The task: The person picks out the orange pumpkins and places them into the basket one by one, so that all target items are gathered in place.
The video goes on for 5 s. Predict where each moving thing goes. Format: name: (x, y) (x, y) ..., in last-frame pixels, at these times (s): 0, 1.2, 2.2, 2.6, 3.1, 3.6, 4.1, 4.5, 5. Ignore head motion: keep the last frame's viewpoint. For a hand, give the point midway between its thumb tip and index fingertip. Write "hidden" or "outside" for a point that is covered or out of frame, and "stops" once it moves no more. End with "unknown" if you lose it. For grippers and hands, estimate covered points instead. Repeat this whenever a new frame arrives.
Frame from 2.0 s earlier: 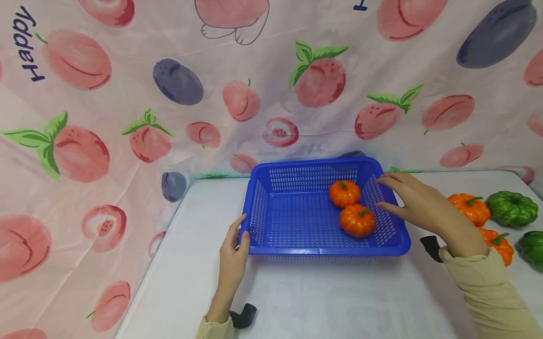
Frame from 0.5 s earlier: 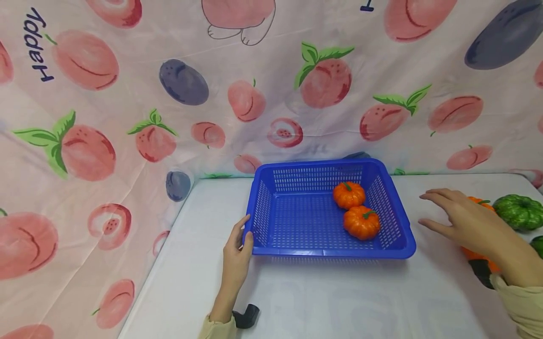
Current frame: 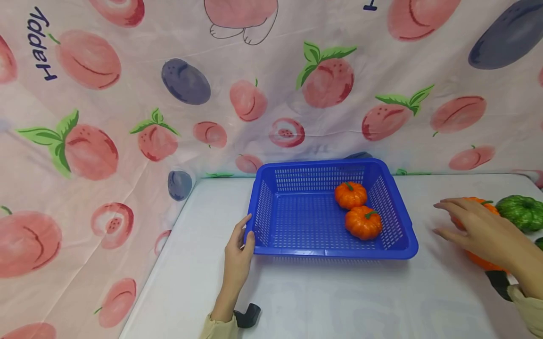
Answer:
orange pumpkin: (487, 255) (487, 255) (487, 255) (487, 255) (479, 247) (472, 241) (461, 233) (455, 227) (449, 224)
right hand: (435, 220) (463, 238) (471, 248) (471, 250) (465, 243) (458, 237) (447, 231) (442, 225) (437, 220)

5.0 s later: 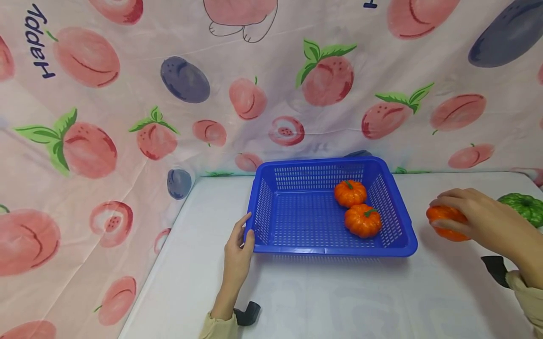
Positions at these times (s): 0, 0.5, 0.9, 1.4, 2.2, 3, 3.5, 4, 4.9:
orange pumpkin: (449, 222) (443, 218) (434, 216) (424, 212) (405, 205) (382, 204) (369, 205) (358, 205) (341, 210)
right hand: (436, 218) (429, 213) (420, 213) (407, 210) (391, 205) (370, 203) (359, 204) (348, 206) (330, 212)

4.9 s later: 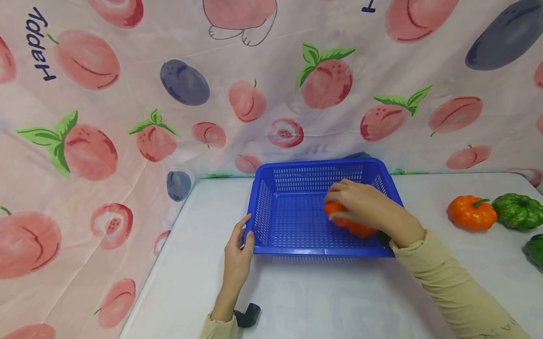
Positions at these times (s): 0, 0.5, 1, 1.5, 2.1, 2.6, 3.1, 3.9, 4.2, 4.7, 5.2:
orange pumpkin: (340, 211) (336, 213) (333, 214) (331, 215) (328, 217) (327, 218) stops
right hand: (329, 213) (325, 216) (322, 217) (319, 218) (316, 219) (315, 220) (314, 221) (313, 222) (313, 221) (317, 217) (326, 211)

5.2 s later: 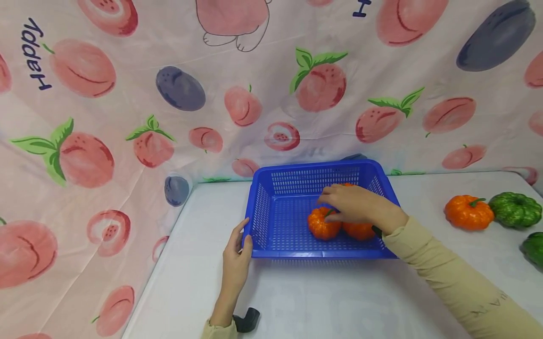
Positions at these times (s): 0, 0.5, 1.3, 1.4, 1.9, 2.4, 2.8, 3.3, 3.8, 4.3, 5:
right hand: (324, 214) (333, 209) (350, 200) (353, 199) (362, 198) (370, 198) (376, 196) (384, 196) (392, 197) (402, 198) (414, 202)

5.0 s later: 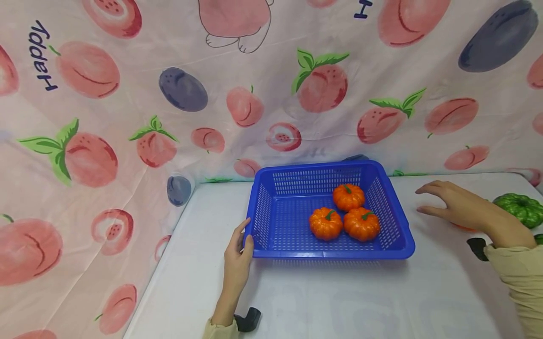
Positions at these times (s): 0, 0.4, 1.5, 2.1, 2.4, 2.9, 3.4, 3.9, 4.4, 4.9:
orange pumpkin: (467, 221) (467, 221) (467, 221) (467, 221) (461, 213) (458, 212) (448, 208) (438, 206) (432, 201) (429, 198)
right hand: (416, 203) (423, 206) (436, 209) (447, 216) (451, 214) (453, 215) (443, 211) (431, 209) (422, 204) (416, 200)

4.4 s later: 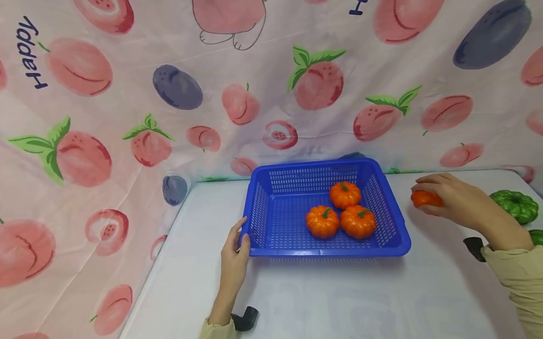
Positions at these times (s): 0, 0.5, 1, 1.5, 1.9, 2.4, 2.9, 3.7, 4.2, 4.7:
orange pumpkin: (428, 199) (423, 194) (418, 187) (407, 180) (394, 179) (377, 180) (364, 180) (345, 185) (336, 187) (327, 189)
right hand: (417, 202) (412, 198) (407, 194) (396, 189) (383, 187) (368, 187) (354, 186) (336, 187) (328, 188) (319, 191)

